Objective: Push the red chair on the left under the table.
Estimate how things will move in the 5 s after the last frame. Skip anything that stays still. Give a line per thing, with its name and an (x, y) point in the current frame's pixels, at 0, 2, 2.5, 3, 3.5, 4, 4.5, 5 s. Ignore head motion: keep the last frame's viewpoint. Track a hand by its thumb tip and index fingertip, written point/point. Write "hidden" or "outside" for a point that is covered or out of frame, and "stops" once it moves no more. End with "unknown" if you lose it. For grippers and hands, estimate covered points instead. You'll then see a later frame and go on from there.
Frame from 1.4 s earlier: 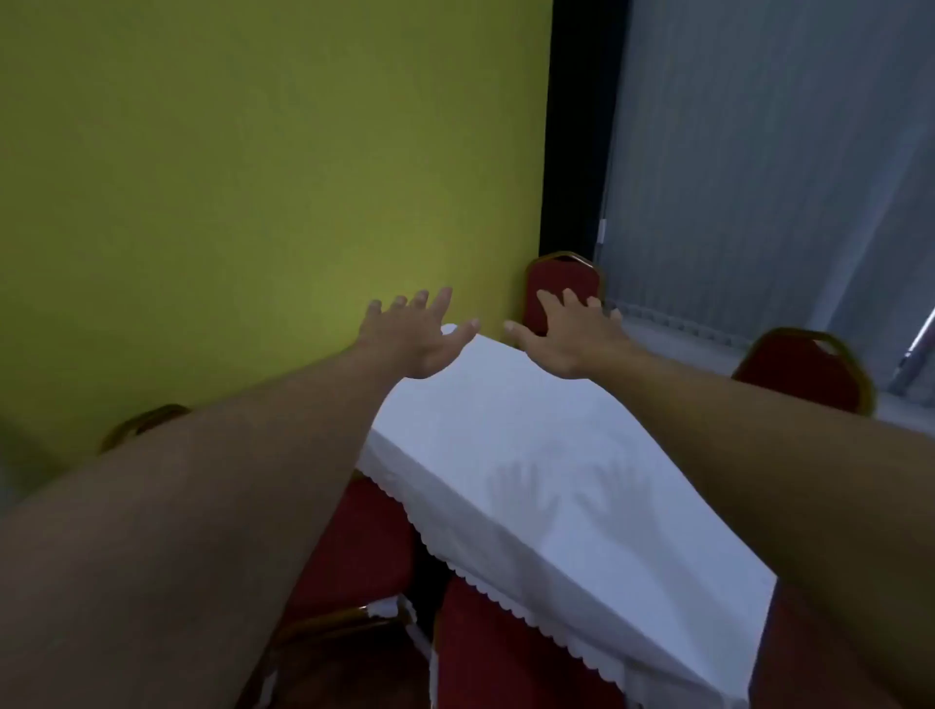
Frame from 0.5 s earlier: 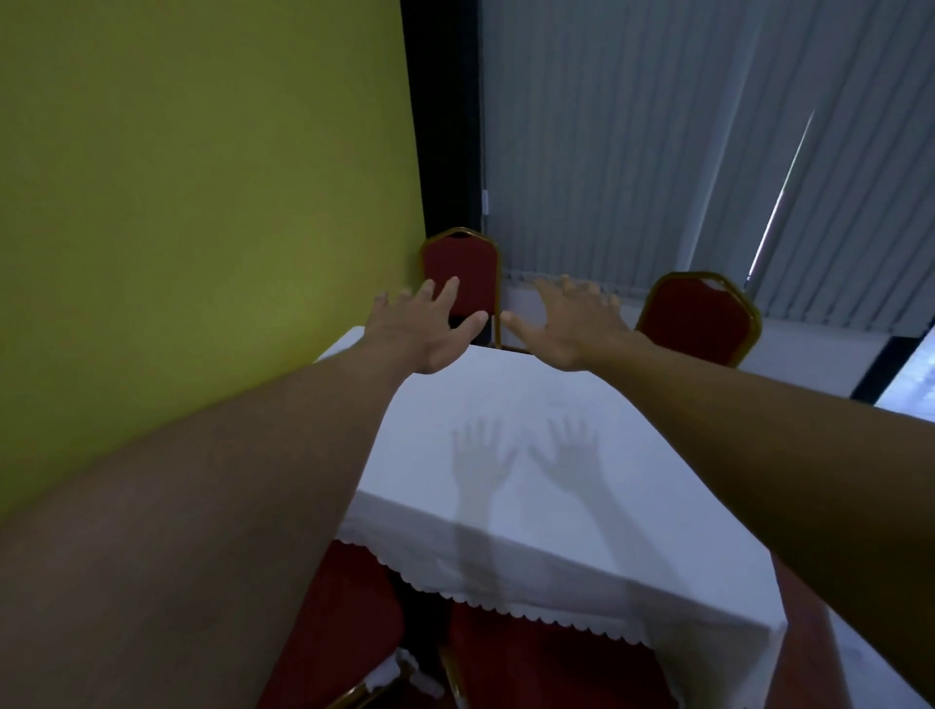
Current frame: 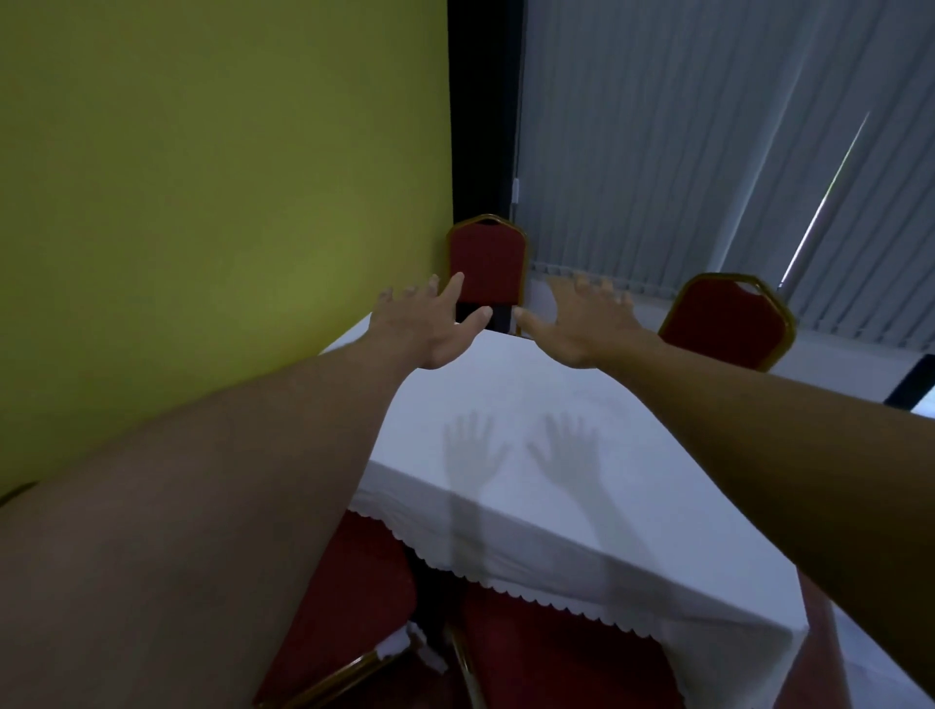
red padded chair with gold frame: (339, 607) (339, 607) (269, 592) (132, 563) (137, 572) (151, 600) (150, 613) (170, 605)
left hand: (486, 310)/(456, 272) (40, 524)/(56, 496) unknown
right hand: (516, 309)/(552, 275) (1, 558)/(87, 525) outside/(15, 585) outside/(21, 583) outside/(31, 593) outside/(21, 642) outside outside/(47, 662)

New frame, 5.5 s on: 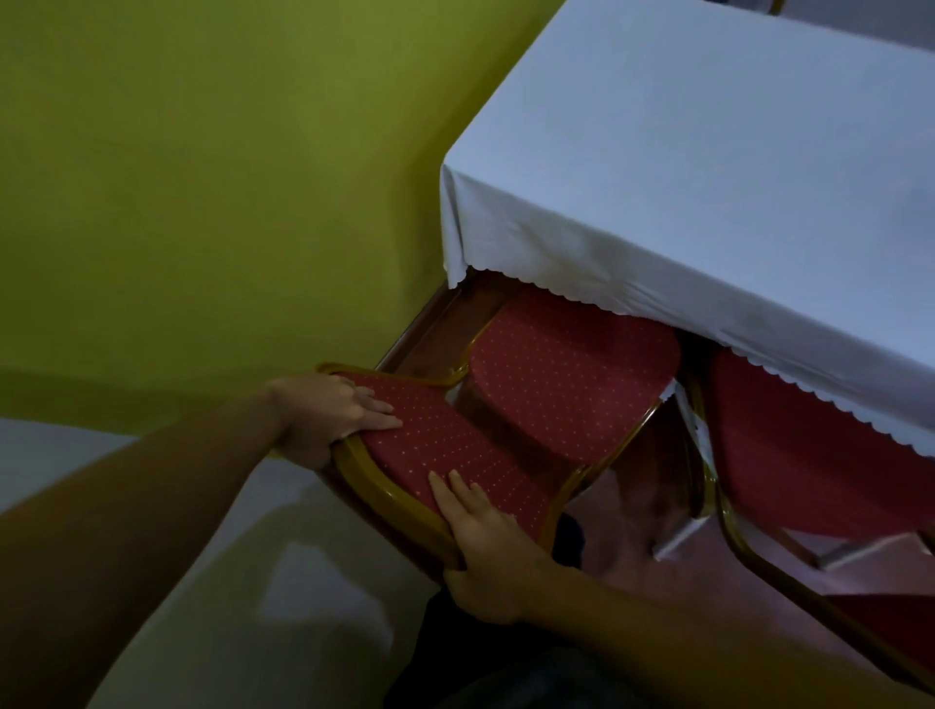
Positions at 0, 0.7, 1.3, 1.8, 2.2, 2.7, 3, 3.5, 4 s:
red padded chair with gold frame: (533, 417) (526, 404) (514, 391) (511, 391) (511, 390) (506, 399) (497, 394) (515, 388) (524, 397)
left hand: (342, 456)/(406, 416) (343, 456)/(419, 416) (348, 450)/(423, 427) (341, 440)/(418, 429) (338, 455)/(416, 445) (319, 519)/(406, 454) (352, 471)/(400, 455) (358, 452)/(441, 440) (372, 473)/(454, 464)
right hand: (439, 574)/(433, 468) (411, 554)/(425, 439) (425, 547)/(417, 446) (425, 540)/(411, 442) (425, 518)/(414, 444) (436, 495)/(448, 431) (408, 528)/(392, 465) (478, 545)/(439, 456) (491, 565)/(454, 471)

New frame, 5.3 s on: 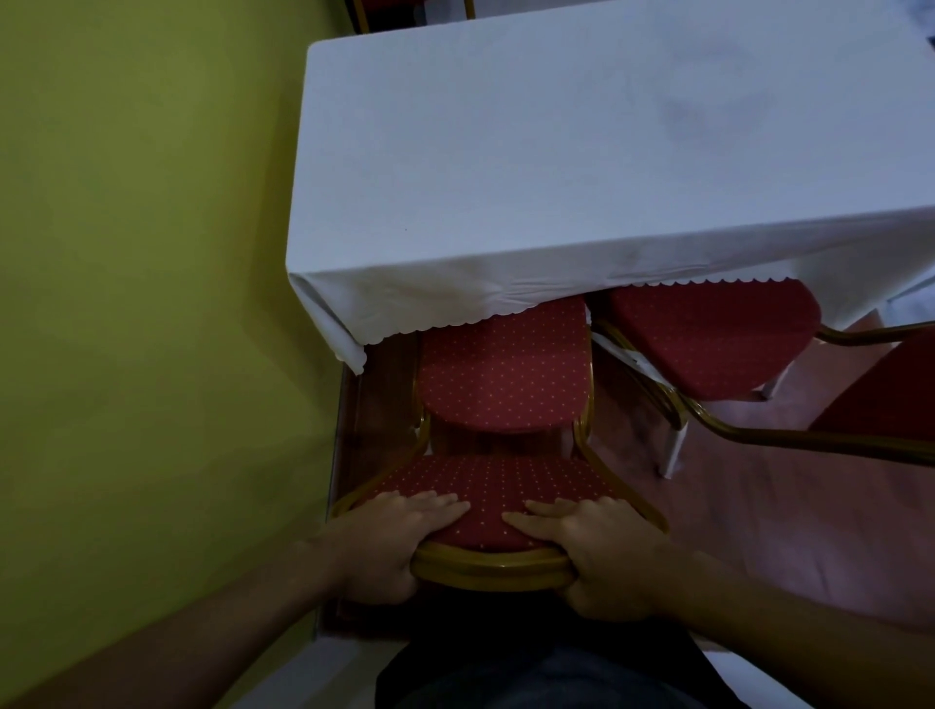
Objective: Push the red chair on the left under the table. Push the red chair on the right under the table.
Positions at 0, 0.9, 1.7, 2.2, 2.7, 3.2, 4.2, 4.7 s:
red padded chair with gold frame: (742, 374) (742, 374) (742, 374) (742, 374) (748, 373) (733, 374) (732, 397) (724, 416)
left hand: (431, 566)/(472, 494) (618, 399)/(577, 351) (900, 347)/(818, 295) outside outside outside outside outside
right hand: (548, 579)/(498, 503) (665, 418)/(644, 364) (931, 374)/(886, 309) outside outside outside outside outside

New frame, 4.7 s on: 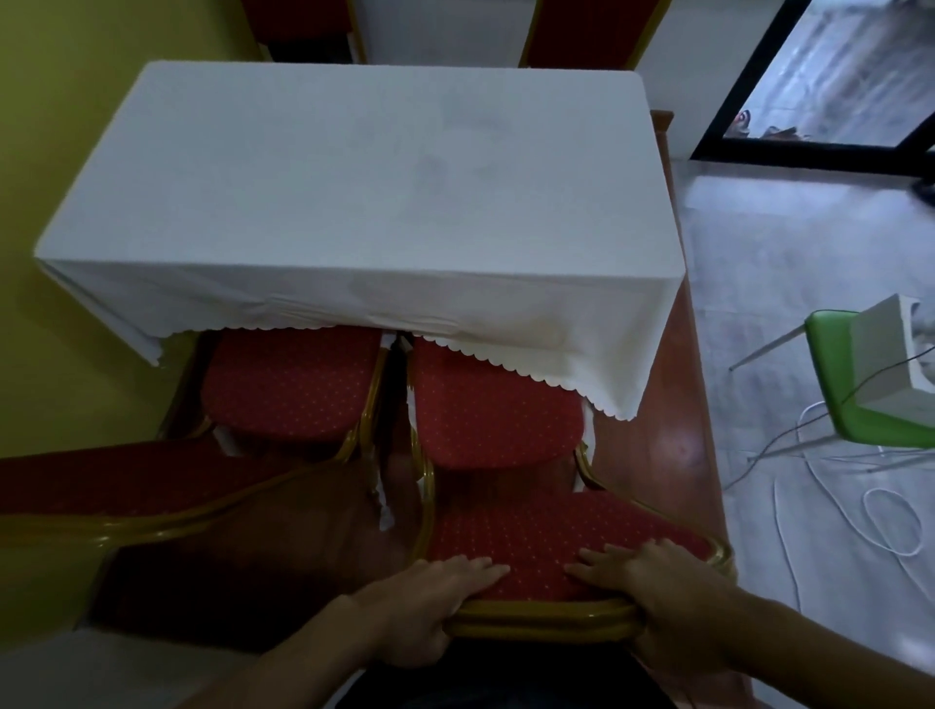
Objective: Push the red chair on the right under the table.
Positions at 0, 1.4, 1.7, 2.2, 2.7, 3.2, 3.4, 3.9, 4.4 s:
red padded chair with gold frame: (500, 453) (479, 433) (476, 435) (471, 441) (470, 440) stops
left hand: (447, 619)/(511, 554) (409, 553)/(442, 488) (397, 549)/(437, 499) (381, 556)/(424, 502) (379, 556)/(418, 498) (379, 551)/(411, 491) stops
right hand: (616, 607)/(555, 553) (529, 566)/(476, 499) (518, 573)/(469, 511) (492, 590)/(454, 524) (506, 584)/(469, 521) (494, 575)/(460, 512) stops

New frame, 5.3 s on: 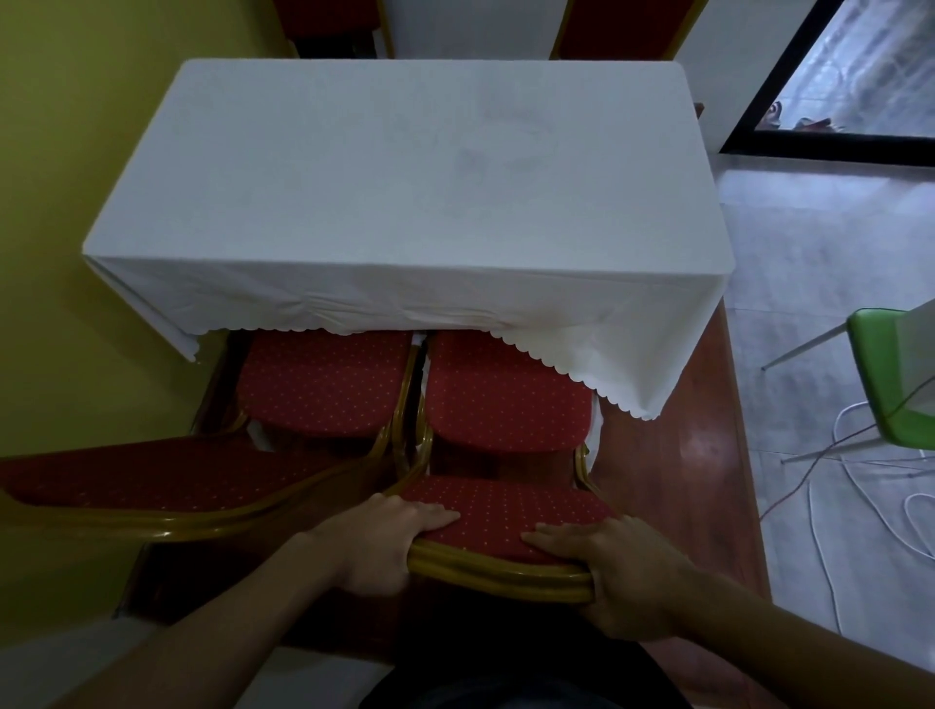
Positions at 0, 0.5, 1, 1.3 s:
left hand: (423, 558)/(464, 499) (432, 566)/(464, 498) (482, 449)/(467, 408) (540, 319)/(513, 279)
right hand: (553, 590)/(518, 525) (554, 599)/(517, 523) (552, 482)/(542, 438) (597, 334)/(607, 304)

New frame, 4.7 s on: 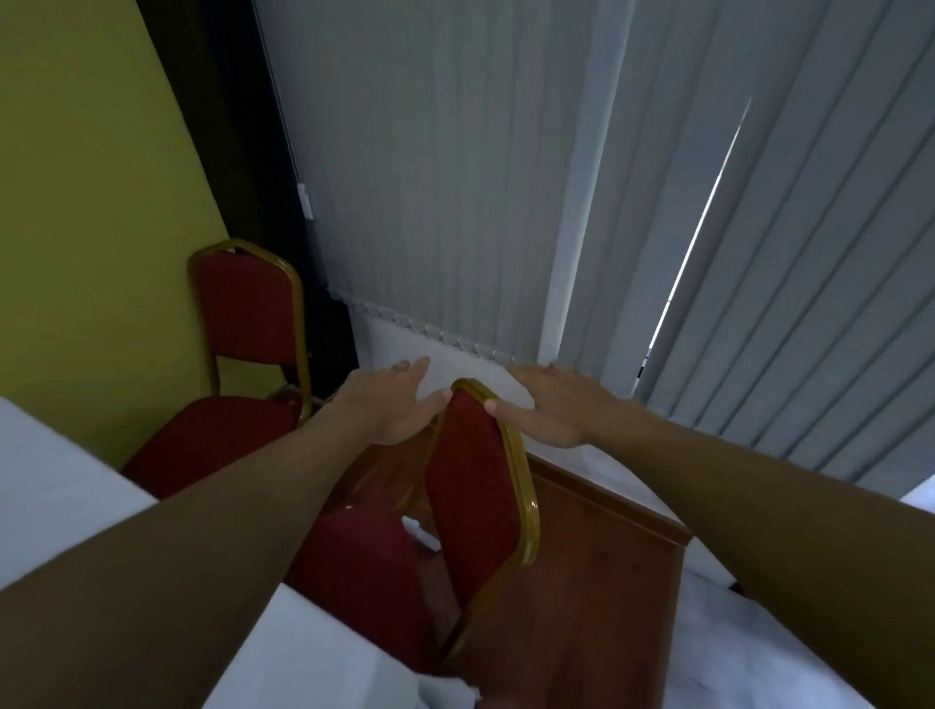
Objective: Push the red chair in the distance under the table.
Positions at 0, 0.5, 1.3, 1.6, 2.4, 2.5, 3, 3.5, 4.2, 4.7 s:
left hand: (450, 389)/(424, 353) (494, 317)/(458, 300) (444, 245)/(410, 234) (412, 238)/(376, 232) (327, 234)/(287, 238) (312, 237)/(273, 241) (247, 236)/(206, 245) (207, 244)/(169, 257) (241, 251)/(227, 282) (286, 258)/(243, 279)
right hand: (483, 397)/(500, 369) (528, 321)/(523, 300) (463, 249)/(455, 237) (425, 235)/(415, 225) (339, 233)/(317, 228) (328, 233)/(305, 227) (264, 232)/(240, 225) (218, 240)/(188, 236) (233, 247)/(206, 260) (249, 239)/(217, 265)

